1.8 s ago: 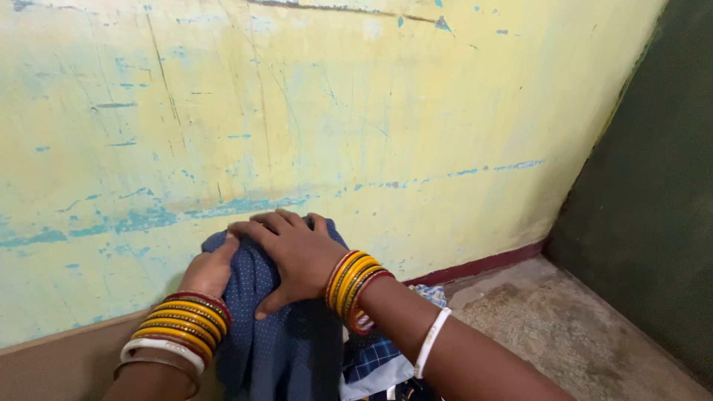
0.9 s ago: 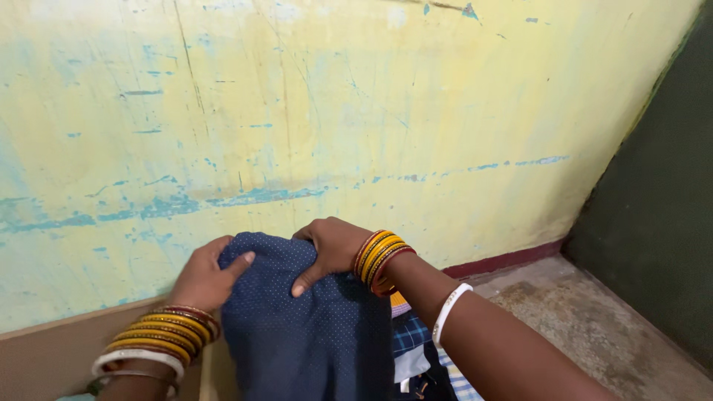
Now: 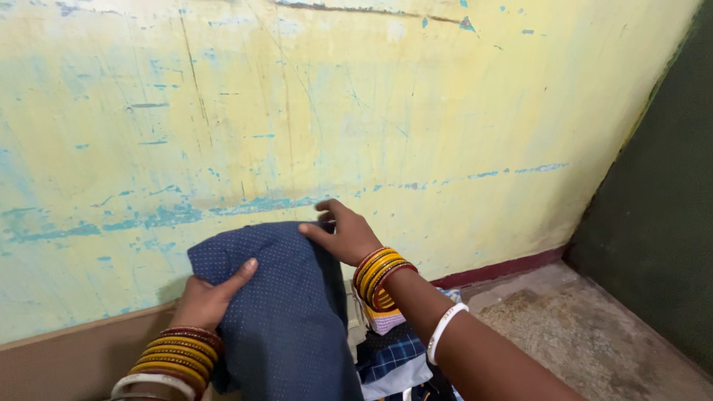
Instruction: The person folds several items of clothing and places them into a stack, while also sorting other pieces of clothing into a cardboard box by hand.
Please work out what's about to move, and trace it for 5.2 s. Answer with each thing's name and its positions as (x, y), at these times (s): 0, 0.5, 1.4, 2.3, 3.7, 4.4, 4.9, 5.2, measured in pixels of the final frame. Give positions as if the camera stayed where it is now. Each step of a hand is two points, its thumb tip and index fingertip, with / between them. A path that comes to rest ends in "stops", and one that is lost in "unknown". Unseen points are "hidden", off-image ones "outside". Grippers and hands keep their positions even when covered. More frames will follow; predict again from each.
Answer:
navy blue polka-dot garment: (281, 312) (266, 284) (261, 271) (281, 295) (298, 307) (315, 288) (307, 301) (306, 304)
left hand: (252, 263)/(240, 269) (216, 247)/(220, 260) (231, 263)/(237, 261) (245, 269)/(244, 270) (253, 267)/(272, 272) (255, 286)/(238, 293) (249, 276)/(246, 281) (263, 277)/(205, 258)
right hand: (301, 232)/(320, 212) (307, 239)/(329, 222) (319, 262)/(340, 258) (321, 260)/(327, 254) (311, 265)/(330, 246) (337, 235)/(348, 229) (331, 244)/(341, 246) (324, 251)/(336, 247)

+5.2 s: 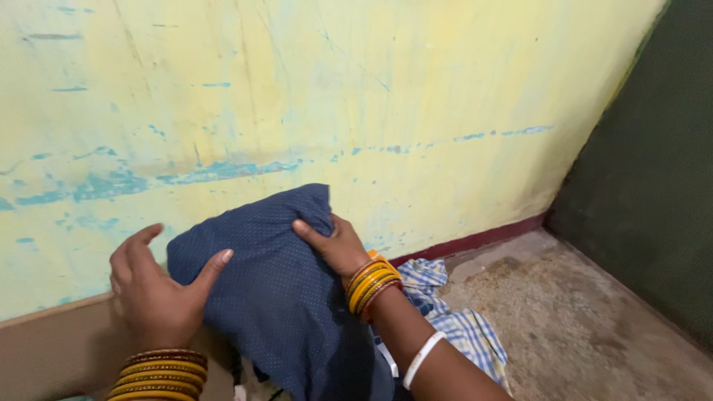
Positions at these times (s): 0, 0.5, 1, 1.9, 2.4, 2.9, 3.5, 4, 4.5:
navy blue polka-dot garment: (276, 284) (281, 321) (253, 308) (242, 292) (231, 277) (248, 275) (232, 265) (237, 272) (242, 269)
left hand: (223, 257)/(149, 237) (259, 293)/(227, 266) (204, 263)/(191, 299) (174, 251)/(198, 259) (176, 250)/(197, 239) (199, 258)/(221, 256) (184, 256)/(209, 243) (181, 262)/(210, 254) (179, 264)/(203, 252)
right hand: (295, 225)/(311, 219) (273, 258)/(278, 249) (293, 215)/(303, 212) (292, 226)/(313, 227) (303, 224)/(293, 252) (290, 228)/(281, 242) (292, 222)/(286, 246) (289, 234)/(270, 247) (289, 222)/(285, 229)

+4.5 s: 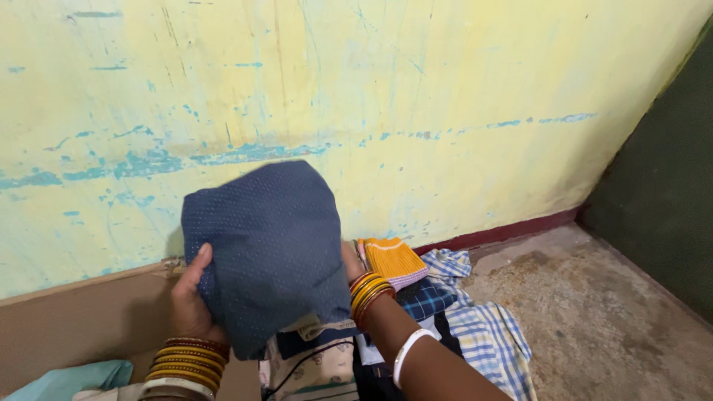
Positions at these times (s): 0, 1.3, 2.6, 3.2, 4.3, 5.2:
navy blue polka-dot garment: (267, 254) (266, 256) (277, 267) (277, 269) (241, 298) (198, 272)
left hand: (208, 245)/(231, 236) (229, 247)/(241, 239) (204, 240)/(224, 245) (224, 244)/(253, 241) (189, 277)/(213, 265) (131, 264)/(172, 247)
right hand: (315, 210)/(309, 217) (312, 231)/(297, 239) (306, 219)/(289, 227) (233, 283)/(221, 246) (278, 222)/(294, 229) (245, 234)/(236, 246)

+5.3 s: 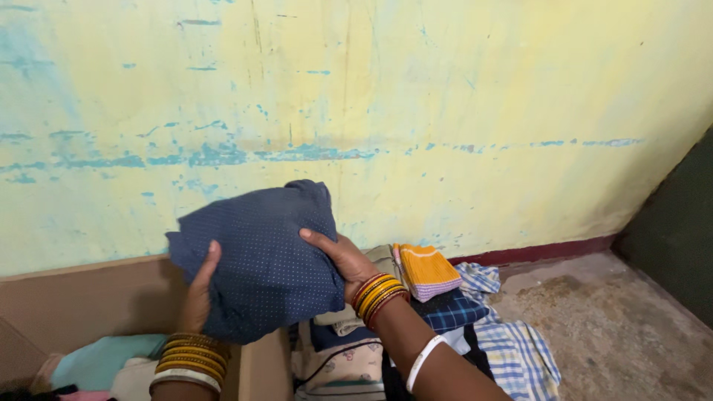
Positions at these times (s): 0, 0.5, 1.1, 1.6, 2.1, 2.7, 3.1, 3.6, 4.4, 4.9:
navy blue polka-dot garment: (263, 261) (248, 261) (175, 283) (152, 327) (194, 287) (331, 258) (397, 241) (413, 255) (417, 262) (417, 264)
left hand: (213, 243)/(239, 240) (203, 251)/(226, 241) (108, 276)/(140, 266) (95, 337)/(120, 331) (148, 285)/(168, 279) (308, 249)/(315, 244) (385, 232)/(386, 228) (400, 254)/(389, 247) (424, 298)/(392, 248) (424, 298)/(391, 250)
right hand: (306, 231)/(298, 237) (295, 224)/(295, 232) (226, 245)/(216, 263) (178, 297)/(199, 291) (235, 262)/(238, 263) (373, 226)/(382, 242) (438, 213)/(438, 235) (438, 237)/(453, 218) (404, 256)/(403, 244) (402, 257)/(402, 243)

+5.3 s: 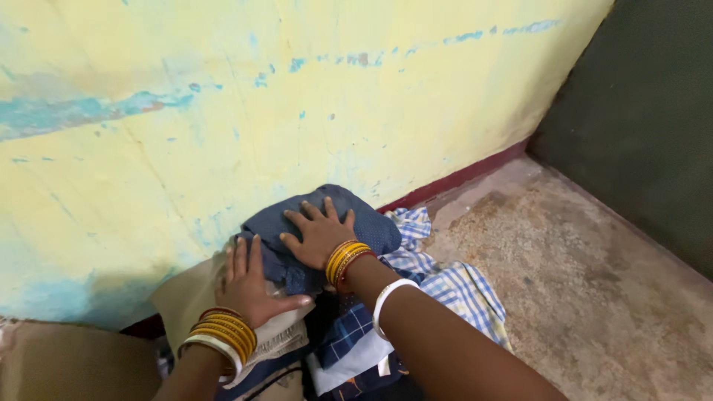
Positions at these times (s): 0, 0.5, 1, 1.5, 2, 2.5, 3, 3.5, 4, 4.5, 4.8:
navy blue polka-dot garment: (317, 236) (331, 222) stops
left hand: (307, 302)/(254, 235) (217, 314)/(171, 257) outside outside outside outside outside outside outside outside outside
right hand: (282, 239)/(287, 210) (233, 252)/(248, 233) outside/(51, 347) outside outside outside outside unknown

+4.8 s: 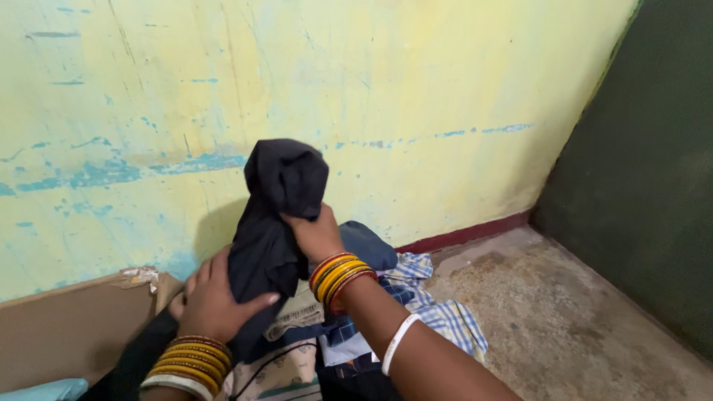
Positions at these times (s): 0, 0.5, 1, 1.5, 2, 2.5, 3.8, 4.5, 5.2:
black garment: (265, 239) (262, 224) (241, 257) (283, 229) (307, 235) (314, 257) (214, 227) (220, 236) (241, 255)
left hand: (277, 297)/(224, 246) (161, 299)/(151, 279) (237, 245)/(238, 213) (240, 282)/(188, 249) (210, 250)/(214, 237) (315, 296)/(272, 252) (230, 115)/(193, 127) (140, 143)/(133, 133) (168, 103)/(186, 148)
right hand: (282, 211)/(288, 202) (312, 195)/(321, 185) (263, 254)/(274, 224) (336, 200)/(324, 199) (375, 196)/(352, 204) (350, 200)/(336, 199) (232, 179)/(265, 135) (232, 163)/(245, 163) (186, 132)/(212, 128)

